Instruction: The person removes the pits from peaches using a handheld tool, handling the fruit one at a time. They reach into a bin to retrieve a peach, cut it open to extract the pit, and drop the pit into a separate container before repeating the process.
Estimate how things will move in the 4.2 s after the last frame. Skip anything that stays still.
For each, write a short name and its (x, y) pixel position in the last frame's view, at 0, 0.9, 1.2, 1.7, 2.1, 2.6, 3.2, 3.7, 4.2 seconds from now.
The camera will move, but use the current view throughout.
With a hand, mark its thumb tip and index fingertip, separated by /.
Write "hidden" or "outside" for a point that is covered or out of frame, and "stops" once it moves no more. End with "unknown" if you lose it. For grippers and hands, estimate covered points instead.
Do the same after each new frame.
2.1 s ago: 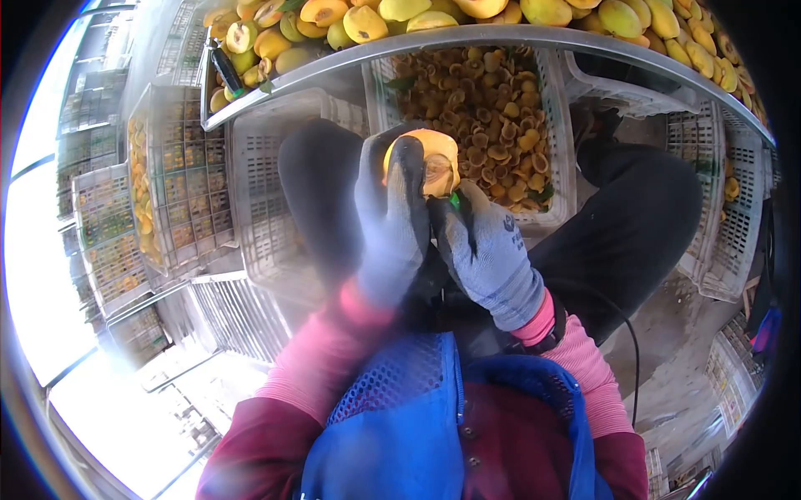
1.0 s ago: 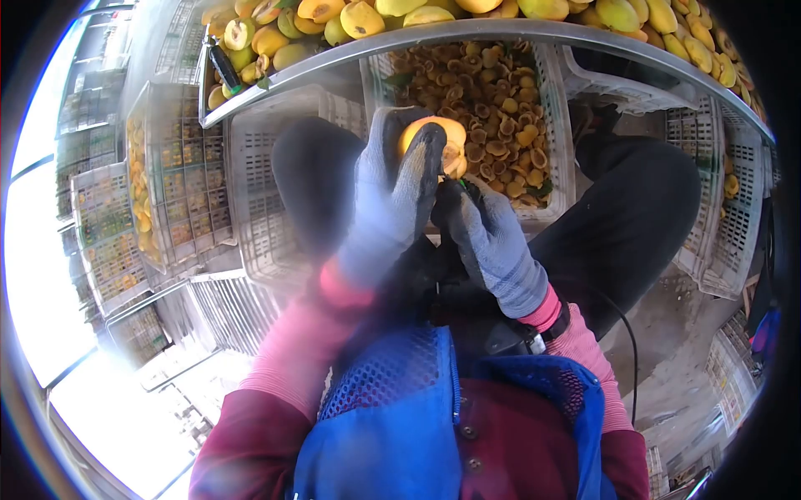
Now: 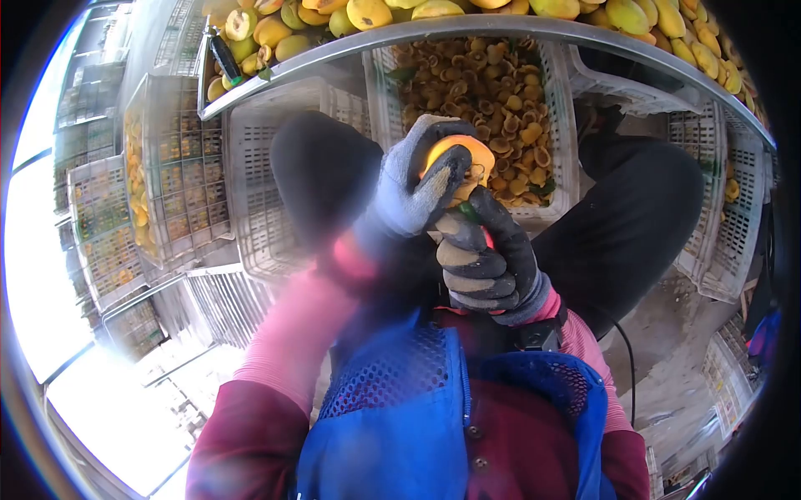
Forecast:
red-handled pitting tool: (471, 212) (461, 188) (476, 166) (485, 114) (460, 167) (471, 171) (477, 185) (467, 163) (486, 126)
orange peach half: (323, 4) (323, 4) outside (435, 108) (435, 126) (455, 141) (247, 134) hidden hidden
yellow peach half: hidden hidden hidden (317, 13) (317, 13) (317, 13) (317, 13) outside (430, 119)
left hand: (464, 155)/(466, 136) (258, 98)/(239, 95) outside (429, 101)/(420, 85) (403, 99)/(427, 107) (449, 129)/(453, 121) (251, 122)/(243, 124) outside (419, 112)/(425, 72)
right hand: (480, 189)/(483, 240) (474, 171)/(443, 183) (480, 157)/(455, 166) (465, 122)/(462, 101) (451, 179)/(465, 163) (473, 193)/(462, 197) (488, 158)/(463, 179) (466, 149)/(447, 155) (465, 129)/(456, 115)

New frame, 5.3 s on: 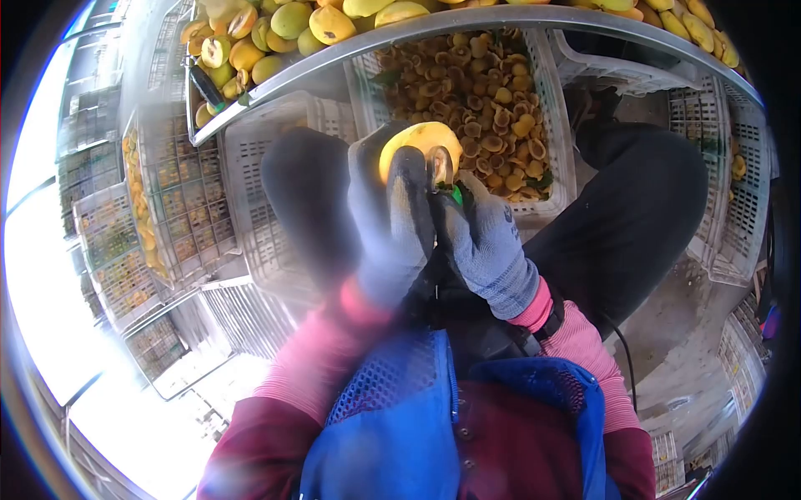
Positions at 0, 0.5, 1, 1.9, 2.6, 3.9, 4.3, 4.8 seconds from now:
red-handled pitting tool: (456, 195) (457, 195) (455, 211) (457, 209) (474, 138) (458, 196) (446, 199) (456, 222)
yellow peach half: (423, 154) (429, 154) (431, 153) (239, 175) hidden hidden hidden hidden
yellow peach half: (330, 24) (330, 24) (330, 24) (330, 24) (333, 22) (439, 162) (438, 170) (442, 169)
left hand: (412, 157)/(403, 128) (417, 153)/(408, 124) (444, 153)/(444, 130) (244, 168)/(221, 156) (336, 25)/(316, 16) (429, 155)/(434, 130) (430, 149)/(439, 133) (426, 143)/(441, 133)
right hand: (437, 211)/(452, 190) (441, 206)/(452, 184) (451, 212)/(428, 224) (462, 180)/(443, 203) (484, 117)/(438, 141) (447, 225)/(447, 199) (443, 221)/(433, 221) (473, 189)/(459, 243)

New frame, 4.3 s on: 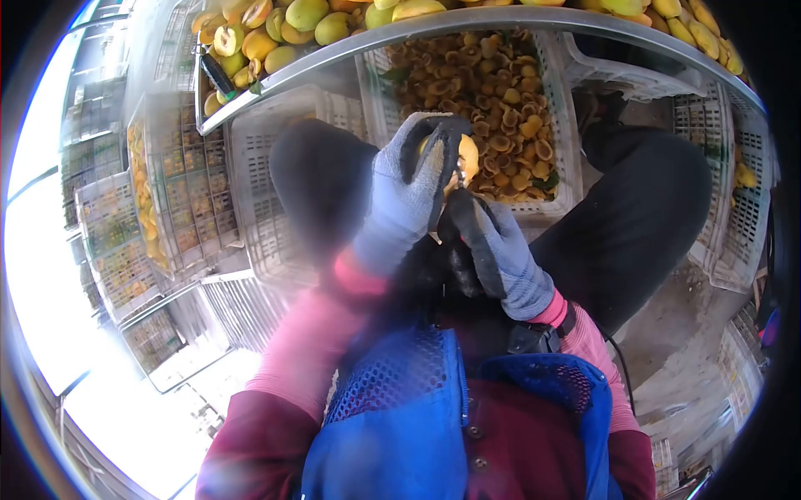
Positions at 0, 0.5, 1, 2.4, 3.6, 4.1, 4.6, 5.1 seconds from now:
red-handled pitting tool: (459, 190) (470, 212) (455, 203) (462, 177) (470, 192) (469, 206) (465, 225) (453, 239)
yellow-green peach half: (307, 12) (307, 12) (307, 12) (432, 145) (455, 152) (450, 153) (448, 172) (440, 186)
left hand: (446, 139)/(455, 124) (442, 133)/(456, 125) (227, 140)/(220, 140) (396, 120)/(424, 124) (435, 139)/(441, 129) (458, 140)/(465, 128) (454, 152)/(466, 143) (445, 168)/(464, 164)
right hand: (456, 211)/(445, 212) (487, 180)/(474, 231) (461, 173)/(438, 204) (448, 196)/(464, 174) (458, 210)/(470, 180) (472, 215)/(450, 230) (475, 196)/(466, 241) (463, 210)/(443, 251)

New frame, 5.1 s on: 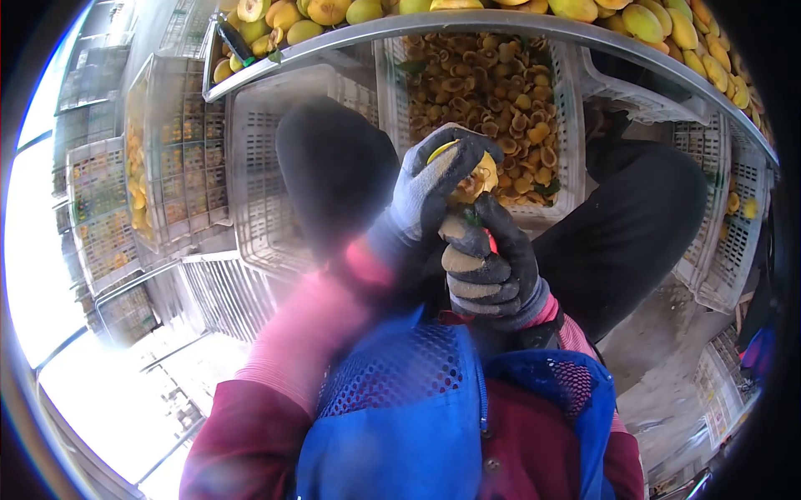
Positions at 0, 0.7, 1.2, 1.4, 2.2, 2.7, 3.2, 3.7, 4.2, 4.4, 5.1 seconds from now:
red-handled pitting tool: (481, 222) (491, 196) (492, 177) (496, 165) (479, 147) (483, 171) (510, 186) (496, 179) (502, 150) (467, 140) (496, 175)
yellow-green peach half: (467, 171) (426, 159) hidden hidden hidden hidden hidden hidden hidden hidden hidden
orange peach half: (328, 9) (328, 9) (328, 9) (335, 2) (462, 108) (482, 138) (421, 132) (247, 99) hidden hidden hidden
yellow-green peach half: (364, 11) (364, 11) (364, 11) (364, 11) (364, 11) (364, 11) (364, 11) (364, 11) outside (429, 87) (479, 140)
left hand: (482, 151)/(494, 153) (396, 120)/(418, 138) (309, 22)/(291, 5) (337, 13)/outside (434, 78)/(451, 74) (472, 112)/(483, 103) (434, 126)/(420, 95) (262, 81)/(247, 76) outside (422, 58)/(420, 52) (470, 114)/(488, 111)
right hand: (490, 196)/(474, 232) (504, 169)/(495, 198) (501, 156)/(475, 176) (503, 147)/(479, 165) (469, 160)/(475, 140) (481, 186)/(463, 183) (518, 158)/(514, 193) (503, 149)/(476, 181) (502, 135)/(487, 138) (484, 153)/(482, 132) (488, 195)/(492, 167)

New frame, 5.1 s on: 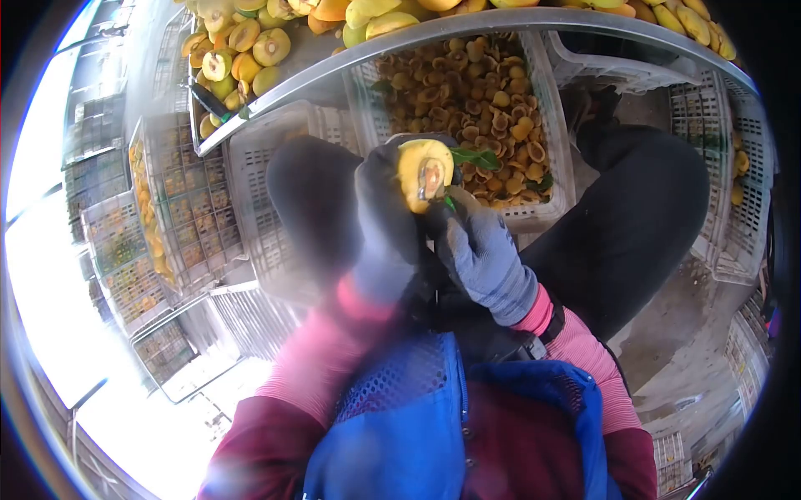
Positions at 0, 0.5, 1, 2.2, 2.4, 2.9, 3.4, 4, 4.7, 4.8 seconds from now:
red-handled pitting tool: (448, 204) (447, 213) (453, 230) (458, 215) (460, 218) (461, 189) (462, 174) (448, 188) (455, 193) (453, 194)
yellow-green peach half: (424, 172) (433, 176) (427, 177) (370, 195) (243, 208) hidden hidden hidden hidden hidden
yellow-green peach half: (270, 46) (270, 46) (270, 46) (270, 46) (270, 46) (268, 36) (343, 67) (428, 150) (451, 162) (447, 166)
left hand: (399, 155)/(425, 142) (442, 169)/(443, 134) (439, 170)/(444, 150) (329, 167)/(361, 159) (240, 195)/(233, 182) (282, 57)/(269, 20) (336, 64)/(325, 50) (398, 134)/(408, 119) (438, 144)/(441, 136) (439, 146)/(450, 136)
right hand: (441, 225)/(444, 195) (449, 216)/(427, 225) (455, 204)/(441, 254) (465, 188)/(451, 228) (467, 185)/(449, 223) (470, 166)/(452, 201) (458, 168)/(444, 181) (439, 213)/(450, 175) (454, 222)/(453, 194) (455, 220)/(443, 201)

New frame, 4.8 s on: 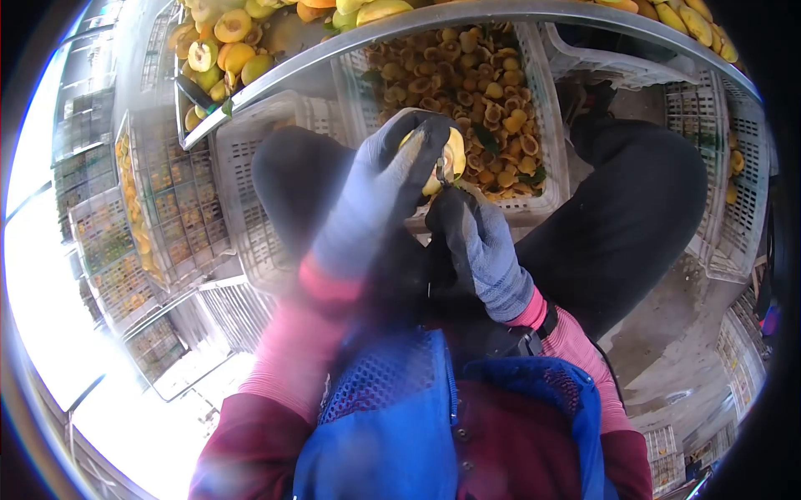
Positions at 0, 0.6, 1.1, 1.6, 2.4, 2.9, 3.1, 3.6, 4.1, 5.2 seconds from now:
red-handled pitting tool: (446, 187) (450, 219) (444, 217) (450, 211) (441, 179) (481, 144) (450, 155) (465, 192) (451, 204) (462, 232)
yellow-green peach half: (441, 157) (424, 168) (443, 173) (240, 198) hidden hidden hidden hidden hidden hidden
yellow peach half: hidden hidden hidden hidden (256, 35) (418, 154) (400, 146) (401, 165) (425, 168) (456, 177)
left hand: (432, 137)/(443, 127) (436, 153)/(440, 138) (450, 162)/(452, 147) (222, 184)/(228, 167) (275, 42)/(246, 13) (429, 207)/(405, 90) (396, 139)/(411, 125) (361, 139)/(396, 138) (393, 152)/(414, 146) (436, 158)/(443, 143)
right hand: (447, 214)/(435, 194) (457, 196)/(430, 247) (458, 197)/(457, 242) (462, 187)/(446, 228) (451, 155)/(432, 189) (445, 164)/(436, 139) (431, 178)/(427, 147) (451, 215)/(456, 198) (441, 228)/(455, 189) (484, 202)/(474, 256)

